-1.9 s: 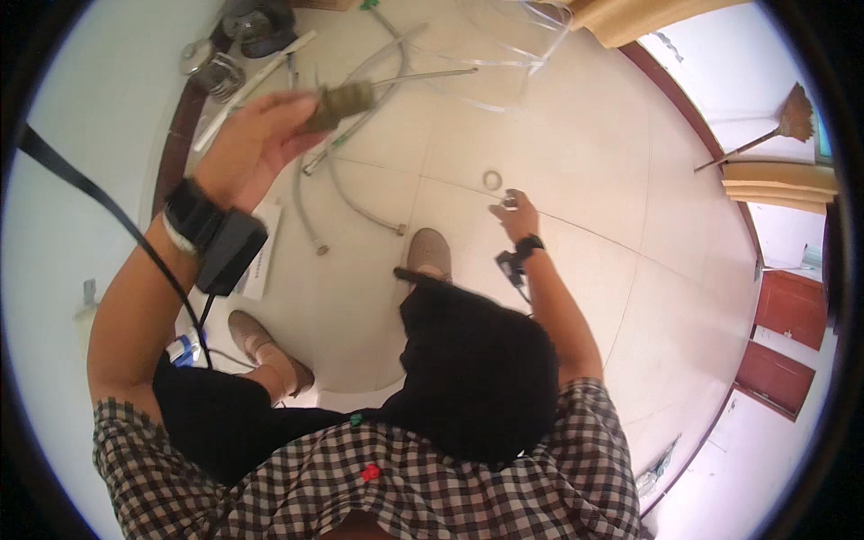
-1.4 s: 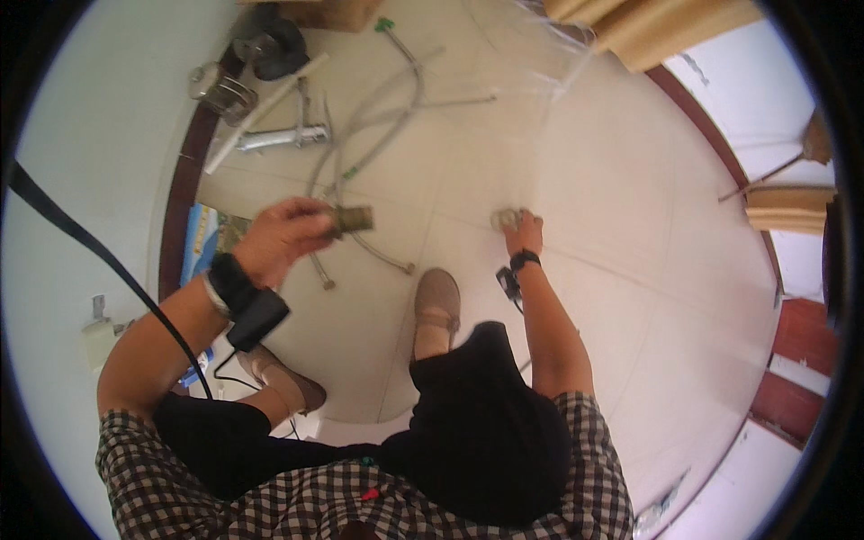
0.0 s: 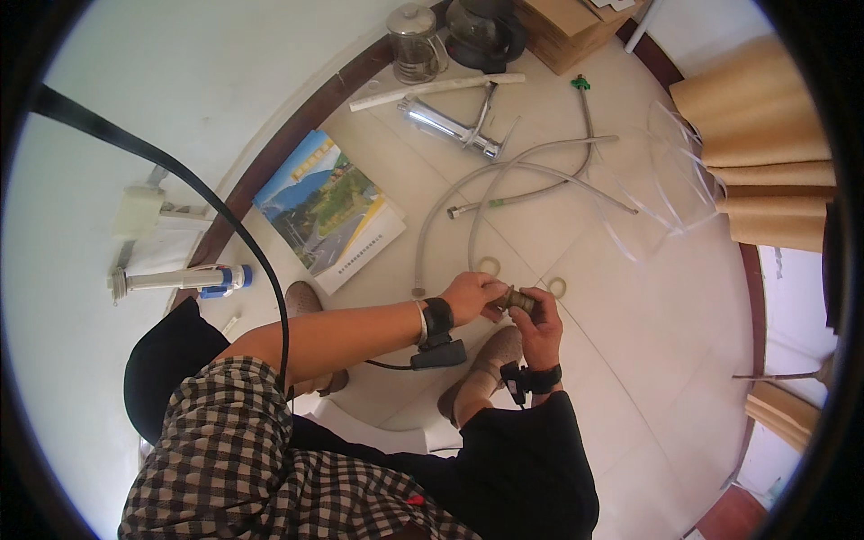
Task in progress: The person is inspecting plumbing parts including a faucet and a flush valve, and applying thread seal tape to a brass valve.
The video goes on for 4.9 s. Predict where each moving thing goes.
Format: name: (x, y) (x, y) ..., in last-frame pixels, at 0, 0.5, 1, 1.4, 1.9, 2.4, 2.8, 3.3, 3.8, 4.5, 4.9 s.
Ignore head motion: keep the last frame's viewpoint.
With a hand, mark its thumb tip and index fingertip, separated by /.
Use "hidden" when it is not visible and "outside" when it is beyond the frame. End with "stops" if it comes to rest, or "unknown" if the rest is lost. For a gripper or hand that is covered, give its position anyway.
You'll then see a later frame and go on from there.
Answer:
brass threaded pipe fitting: (522, 302) (564, 305) (584, 325) (584, 325) (584, 325) (584, 325) (569, 318) hidden hidden hidden hidden
brass flanged nut: (506, 297) (557, 293) (590, 317) stops
white and blue toilet valve: (189, 279) (189, 279) (189, 279) (191, 269) (194, 264) (391, 178) (522, 286) (530, 275) (527, 267) (566, 285) (564, 280)
left hand: (508, 288)/(509, 290) (505, 264)/(501, 266) (288, 283)/(292, 273) (186, 278)/(179, 276) (199, 260)/(196, 244) (402, 185)/(422, 137) (565, 253)/(556, 245) (546, 248)/(538, 236) (472, 310)/(493, 265) (529, 322)/(528, 290) (528, 323)/(538, 278)
right hand: (517, 309)/(526, 292) (556, 317)/(569, 299) (578, 338)/(584, 332) (560, 372)/(567, 365) (538, 428)/(548, 415) (578, 358)/(597, 351) (561, 334)/(571, 324) (543, 319)/(539, 312) (498, 321)/(512, 300) (570, 329)/(557, 300) (561, 322)/(544, 306)

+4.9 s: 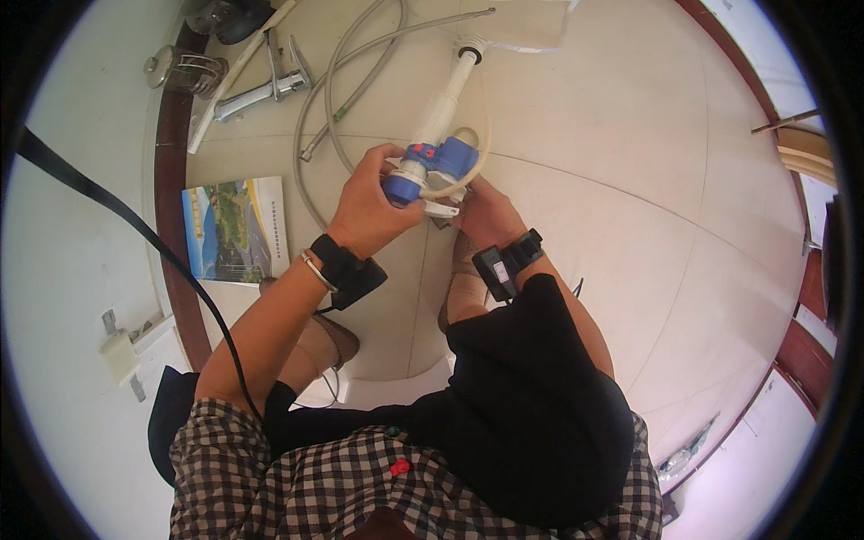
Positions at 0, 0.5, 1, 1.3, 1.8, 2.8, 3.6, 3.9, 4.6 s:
brass threaded pipe fitting: hidden hidden hidden hidden (443, 217) hidden hidden hidden (464, 200)
brass flanged nut: (544, 141) (544, 141) (544, 141) (544, 141) (544, 141) hidden hidden hidden (454, 205)
white and blue toilet valve: (435, 131) (438, 134) (450, 135) (440, 132) (369, 127) (380, 125) (401, 104) (322, 92) (221, 200)
left hand: (417, 201)/(398, 152) (422, 209)/(398, 166) (418, 212)/(400, 169) (415, 219)/(404, 173) (371, 106)/(383, 105) (316, 99)/(333, 96) (358, 74)/(349, 97) (318, 98)/(319, 85) (237, 208)/(233, 196)
right hand: (467, 173)/(446, 167) (462, 173)/(449, 176) (449, 193)/(444, 182) (453, 203)/(456, 177) (468, 188)/(486, 141) (441, 180)/(463, 145) (448, 172)/(454, 159) (493, 172)/(489, 155) (477, 210)/(472, 189)

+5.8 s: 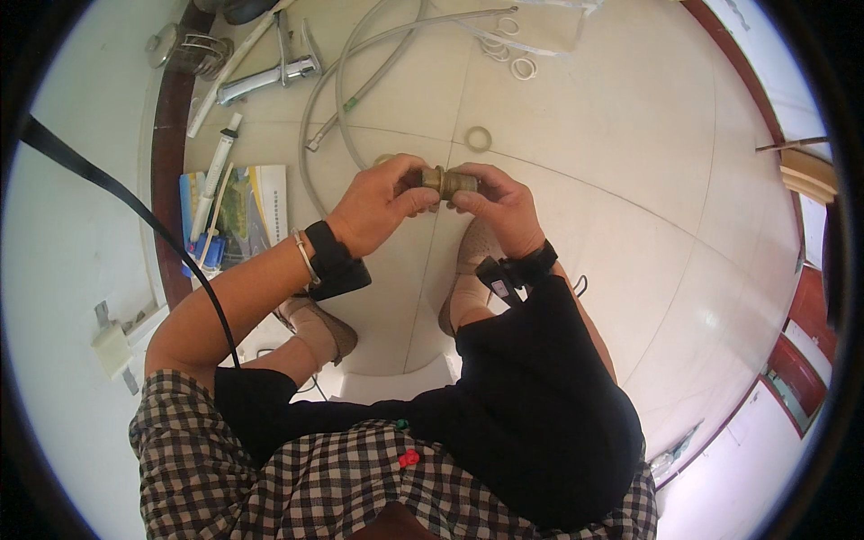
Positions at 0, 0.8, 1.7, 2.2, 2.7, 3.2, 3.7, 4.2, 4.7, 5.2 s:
brass threaded pipe fitting: (460, 184) (453, 177) (451, 188) (457, 192) (452, 205) (454, 199) (460, 203) (459, 190) stops
brass flanged nut: (433, 182) (422, 171) (422, 183) (430, 189) (445, 203) (448, 195) (451, 191) (436, 184) stops
left hand: (433, 197)/(431, 175) (421, 195)/(427, 155) (419, 191)/(427, 171) (430, 212)/(434, 170) (448, 230)/(453, 193) (448, 219)/(455, 182) (450, 216)/(453, 173) (427, 185)/(432, 165) (419, 173)/(435, 162) (419, 180)/(432, 164)
right hand: (456, 196)/(452, 179) (485, 180)/(481, 160) (451, 208)/(455, 173) (454, 209)/(451, 187) (447, 223)/(445, 189) (444, 234)/(447, 188) (442, 230)/(460, 191) (476, 189)/(474, 176) (477, 196)/(493, 156) (460, 211)/(468, 176)

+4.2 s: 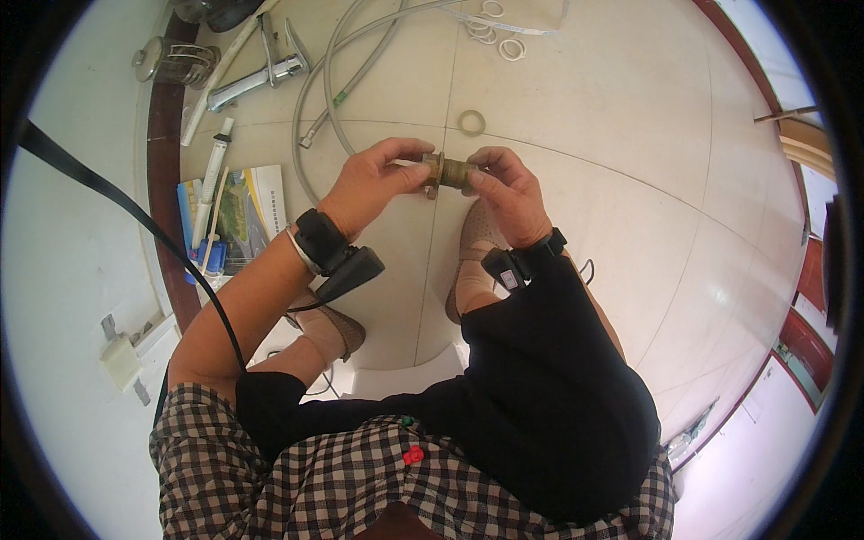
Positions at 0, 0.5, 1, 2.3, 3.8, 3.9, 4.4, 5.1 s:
brass threaded pipe fitting: (456, 174) (458, 168) (458, 174) (451, 172) (511, 150) (521, 130) (516, 148) (479, 111)
brass flanged nut: (432, 170) (430, 166) (429, 170) (422, 169) (401, 129) (404, 83) (416, 104) (416, 104)
gray braided hose: (342, 40) (342, 40) (342, 40) (342, 40) (342, 40) (342, 40) (336, 62) (334, 100)
left hand: (423, 172)/(427, 152) (414, 161)/(430, 148) (415, 167)/(427, 151) (411, 173)/(420, 147) (403, 131)/(403, 108) (405, 102)/(409, 80) (361, 196)/(371, 176) (252, 117)/(255, 103)
right hand: (474, 173)/(471, 160) (474, 179)/(488, 137) (458, 196)/(464, 160) (454, 204)/(457, 161) (534, 161)/(536, 141) (556, 183)/(557, 162) (522, 159)/(530, 137) (482, 125)/(484, 95)

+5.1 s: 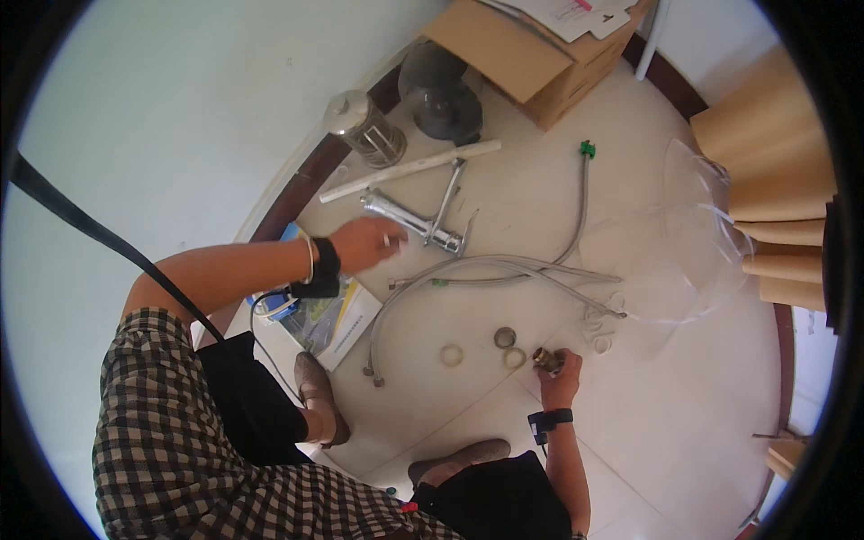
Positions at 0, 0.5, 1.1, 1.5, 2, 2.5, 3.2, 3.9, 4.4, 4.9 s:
brass threaded pipe fitting: (545, 360) (547, 359) (559, 357) (564, 354) (562, 356) (570, 362) (683, 411) (623, 368) (634, 361) (646, 363)
white and blue toilet valve: (277, 290) (277, 290) (277, 290) (277, 290) (293, 273) (351, 302) (569, 413) (584, 357) (592, 351) (599, 354)
chrome faucet: (416, 223) (416, 223) (449, 239) (485, 248) (478, 253) stops
left hand: (394, 252)/(405, 240) (344, 206)/(347, 195) (423, 236)/(426, 227) (475, 265)/(479, 249) (327, 268)/(325, 251) (348, 255)/(363, 218) (565, 374)/(596, 353) (604, 363)/(615, 341) (606, 359)/(613, 337) (607, 360)/(622, 341)
right hand: (539, 370)/(559, 352) (540, 371)/(560, 353) (549, 369)/(568, 352) (554, 367)/(573, 350) (552, 371)/(570, 352) (566, 370)/(574, 359) (689, 433)/(713, 396) (626, 390)/(661, 357) (624, 372)/(661, 344) (626, 367)/(682, 343)

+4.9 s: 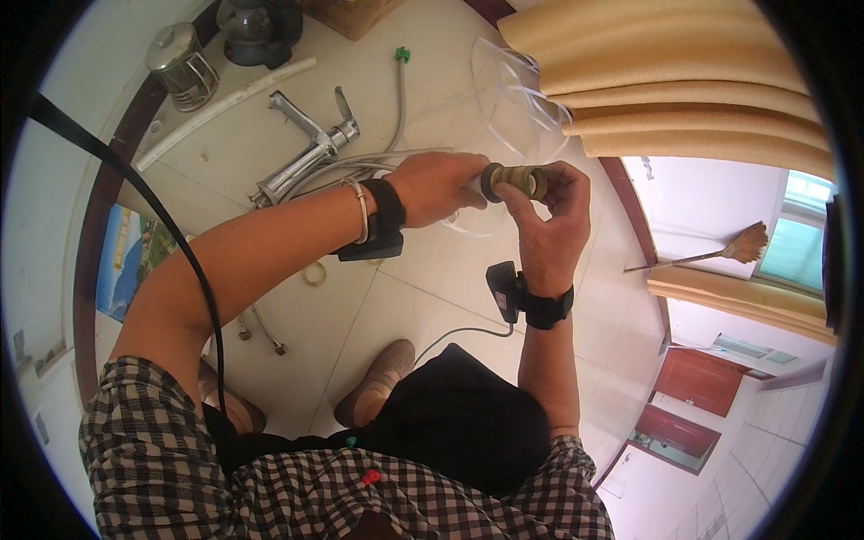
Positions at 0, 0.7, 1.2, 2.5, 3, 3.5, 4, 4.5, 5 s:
brass threaded pipe fitting: (520, 182) (526, 172) (526, 175) (521, 111) (484, 105) (513, 148) (522, 159) (524, 173) (523, 172)
brass flanged nut: hidden hidden hidden (364, 236) (385, 282) (557, 142) (556, 152) (559, 169) (557, 171)
white and blue toilet valve: (475, 185) (487, 175) (491, 180) (459, 141) (423, 155) (465, 162) (483, 169) (486, 180) (485, 177)
left hand: (476, 202)/(483, 183) (482, 195)/(485, 174) (492, 196)/(487, 182) (480, 155)/(477, 130) (455, 151)/(457, 127) (476, 181)/(477, 157) (485, 188)/(485, 165) (488, 199)/(485, 179) (483, 193)/(480, 176)
right hand: (504, 190)/(544, 159) (510, 176)/(548, 155) (530, 190)/(538, 155) (382, 262)/(358, 237) (386, 281)/(375, 270) (556, 163)/(570, 152) (550, 178)/(569, 163) (544, 186)/(573, 150) (532, 203)/(576, 141)

